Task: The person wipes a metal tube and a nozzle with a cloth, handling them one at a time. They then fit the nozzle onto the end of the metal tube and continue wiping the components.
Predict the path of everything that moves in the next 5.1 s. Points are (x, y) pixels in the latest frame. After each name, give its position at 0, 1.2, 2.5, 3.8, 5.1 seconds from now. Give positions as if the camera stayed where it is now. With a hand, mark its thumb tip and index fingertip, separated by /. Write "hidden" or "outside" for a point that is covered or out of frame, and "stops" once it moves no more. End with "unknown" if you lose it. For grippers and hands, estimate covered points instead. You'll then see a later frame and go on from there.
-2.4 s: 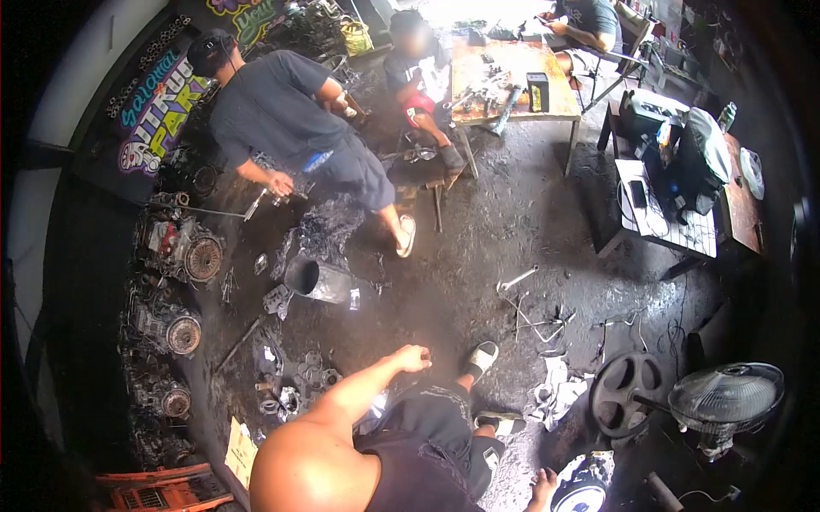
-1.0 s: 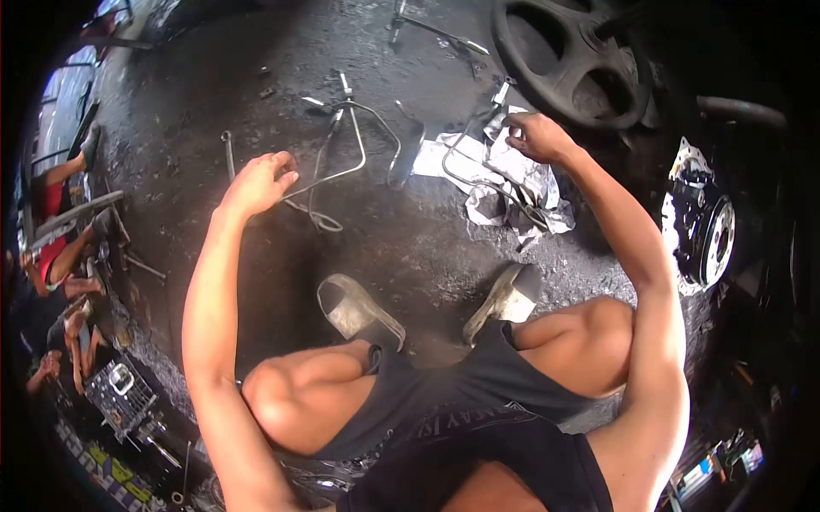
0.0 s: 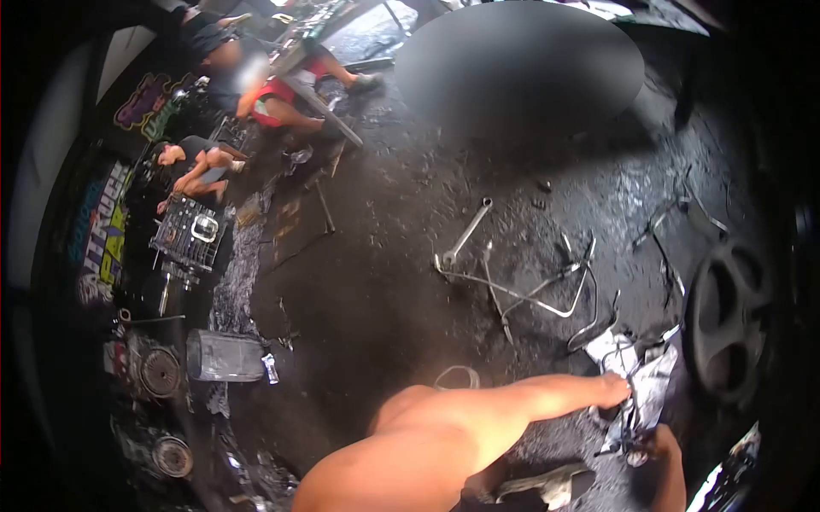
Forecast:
bent metal tube with end fittings: (625, 390) (618, 327) (655, 335) (668, 348) (642, 340)
small grey wiping rag: (644, 429) (654, 399) (666, 331) (666, 339) (671, 332)
left hand: (621, 395)/(620, 393) (595, 346)/(584, 328) (636, 355)/(632, 342) (652, 343)/(644, 339) (636, 341)/(627, 339)
right hand: (638, 441)/(638, 436) (651, 411)/(661, 401) (666, 318)/(660, 325) (695, 325)/(686, 325) (673, 314)/(660, 319)

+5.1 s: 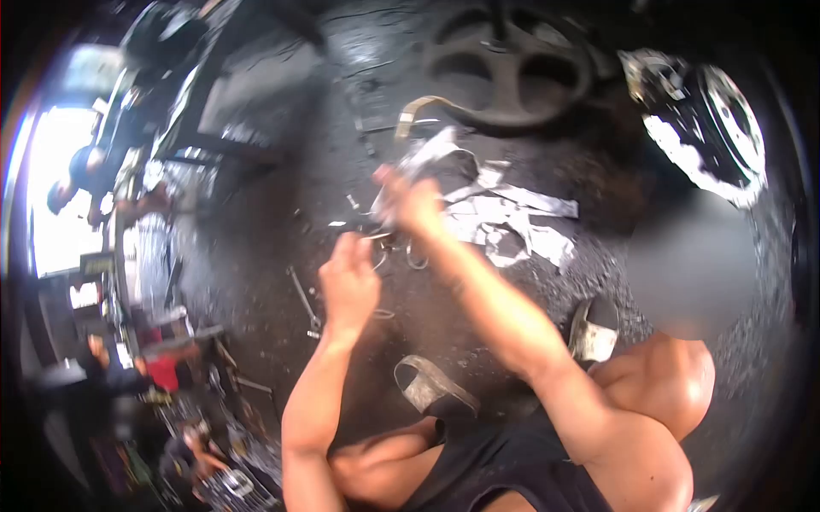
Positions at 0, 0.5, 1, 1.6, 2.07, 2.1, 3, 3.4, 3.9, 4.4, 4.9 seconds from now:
bent metal tube with end fittings: (382, 224) (394, 251) (316, 219) (334, 204) (363, 208) (364, 207) (361, 249) (370, 256) (358, 259) (356, 257) (309, 254)
small grey wiping rag: (416, 173) (401, 135) (405, 210) (374, 256) (371, 261) (371, 261) (375, 311) (387, 320) (376, 299) (404, 294) (381, 309)
left hand: (366, 239)/(367, 243) (377, 261)/(376, 268) (305, 228)/(313, 241) (321, 213)/(330, 226) (343, 212)/(360, 221) (343, 211)/(360, 221) (352, 249)/(365, 259) (356, 249)/(365, 260) (355, 257)/(366, 264) (339, 266)/(350, 279) (286, 264)/(298, 279)
right hand: (388, 170)/(388, 186) (433, 113)/(422, 120) (378, 200)/(380, 208) (361, 264)/(351, 246) (354, 278)/(363, 261) (356, 277)/(363, 260) (376, 304)/(361, 327) (412, 343)/(349, 354) (382, 304)/(381, 286) (409, 299)/(395, 289) (401, 322)/(390, 312)

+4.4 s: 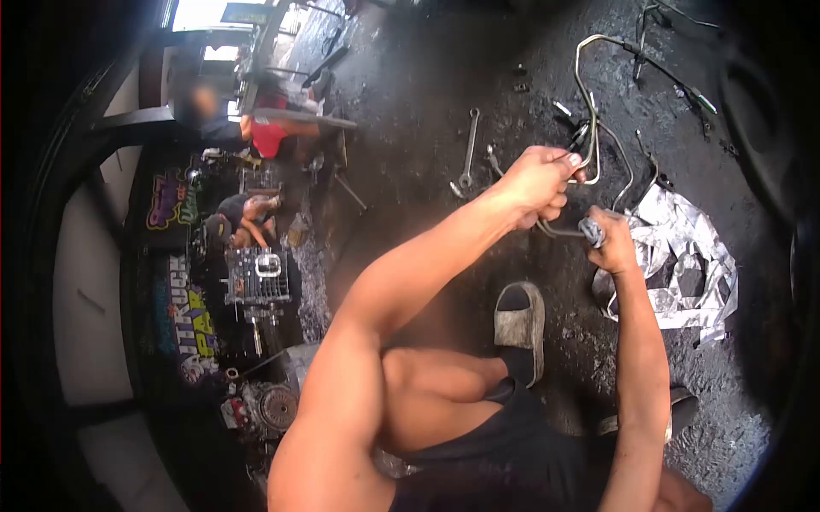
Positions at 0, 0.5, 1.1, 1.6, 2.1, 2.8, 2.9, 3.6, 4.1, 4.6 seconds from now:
bent metal tube with end fittings: (587, 160) (566, 117) (584, 109) (600, 112) (669, 152) (633, 215) (634, 221) (616, 203) (563, 239) (501, 191)
small grey wiping rag: (592, 233) (581, 235) (593, 219) (642, 195) (677, 165) (663, 148) (664, 151) (691, 215) (677, 219) (659, 235)
left hand: (577, 155)/(579, 179) (545, 105)/(545, 133) (568, 101)/(575, 131) (586, 103)/(597, 131) (636, 178)/(629, 192) (627, 205)/(614, 216) (625, 208)/(611, 220) (597, 189)/(584, 204) (539, 222)/(534, 226) (458, 189)/(455, 191)
right hand: (591, 242)/(589, 221) (589, 267)/(587, 247) (595, 229)/(591, 215) (617, 202)/(629, 199) (639, 148)/(638, 150) (680, 95)/(679, 98) (704, 102)/(686, 99) (718, 191)/(722, 178) (668, 228)/(667, 215) (664, 239)/(668, 213)

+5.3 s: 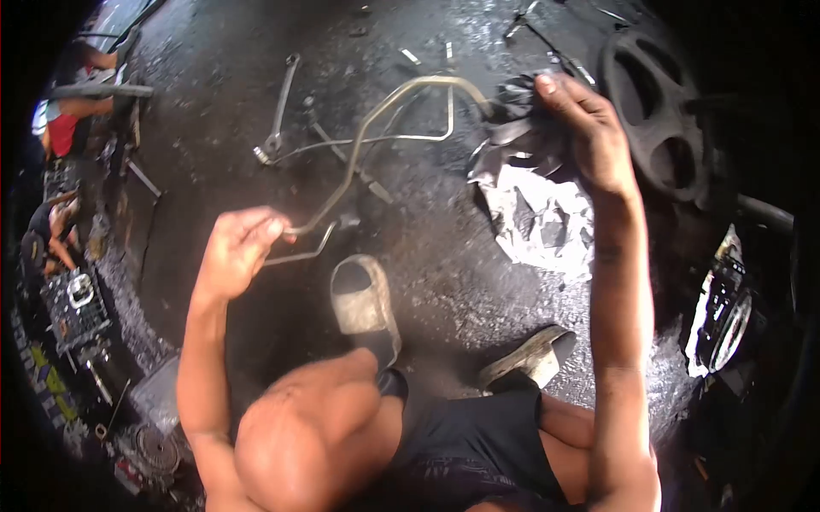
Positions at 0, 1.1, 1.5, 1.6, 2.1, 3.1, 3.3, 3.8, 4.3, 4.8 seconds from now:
bent metal tube with end fittings: (314, 220) (282, 180) (301, 187) (300, 186) (328, 194) (249, 221) (226, 235) (288, 260) (285, 224) (285, 294)
small grey wiping rag: (519, 122) (395, 182) (376, 173) (396, 187) (383, 188) (471, 197) (421, 231) (430, 232) (356, 156) (314, 169)
left hand: (279, 217)/(287, 233) (287, 170)/(304, 152) (326, 183)/(324, 148) (340, 181)/(329, 138) (348, 185)/(344, 167) (236, 168)/(249, 165) (178, 164)/(203, 162) (233, 162)/(252, 157) (206, 206)/(246, 162) (282, 181)/(289, 168)
right hand: (549, 79)/(532, 93) (363, 209)/(380, 163) (355, 207)/(354, 170) (399, 152)/(376, 161) (382, 201)/(375, 179) (486, 170)/(480, 163) (405, 234)/(416, 190) (400, 204)/(398, 185) (318, 135)/(325, 136) (330, 146)/(321, 117)

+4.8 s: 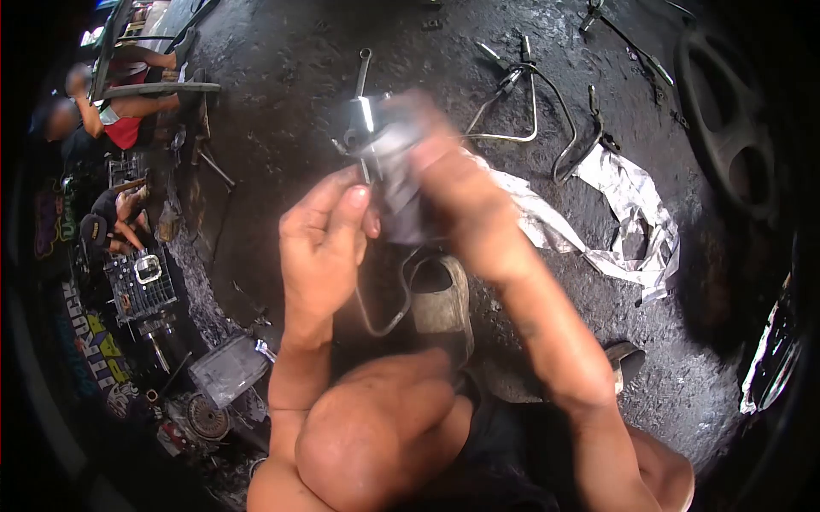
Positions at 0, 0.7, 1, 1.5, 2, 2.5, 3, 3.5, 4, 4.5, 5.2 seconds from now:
bent metal tube with end fittings: (365, 301) (371, 303) (381, 312) (383, 319) (386, 313) (385, 312) (398, 307) (399, 309) (350, 292) (369, 285) (392, 277)
small grey wiping rag: (400, 173) (397, 191) (440, 180) (494, 205) (409, 180) (413, 195) (439, 190) (442, 191) (489, 200) (396, 210) (434, 196)
left hand: (365, 186)/(372, 170) (372, 195)/(386, 172) (395, 185)/(396, 158) (392, 178)/(391, 152) (388, 178)/(392, 148) (382, 178)/(396, 153) (402, 183)/(409, 155) (396, 185)/(405, 159) (320, 191)/(340, 165) (331, 189)/(339, 170) (399, 199)/(393, 191)
right hand: (417, 151)/(405, 118) (385, 162)/(388, 137) (478, 103)/(452, 125) (487, 195)/(490, 166) (430, 204)/(417, 168) (443, 215)/(424, 169) (453, 202)/(450, 155) (450, 208)/(447, 156) (518, 164)/(495, 144) (396, 191)/(395, 163) (430, 180)/(430, 150)

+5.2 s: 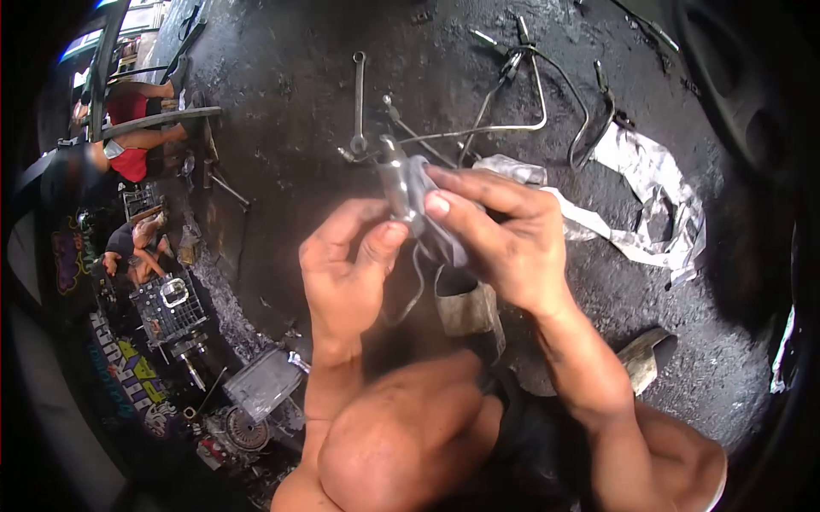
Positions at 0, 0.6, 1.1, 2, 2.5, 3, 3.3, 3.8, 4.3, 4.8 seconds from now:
bent metal tube with end fittings: (404, 301) (460, 241) (505, 272) (413, 314) hidden outside outside outside outside (587, 2)
small grey wiping rag: (438, 211) (497, 156) (638, 218) (639, 210) (653, 186) stops
left hand: (402, 218)/(397, 208) (466, 227)/(460, 213) (503, 309)/(498, 288) (447, 107)/(452, 134) unknown
right hand: (431, 195)/(428, 161) (474, 157)/(479, 139) (646, 141)/(646, 165) (655, 172)/(659, 178) (656, 170)/(663, 173) (650, 169)/(659, 170) stops

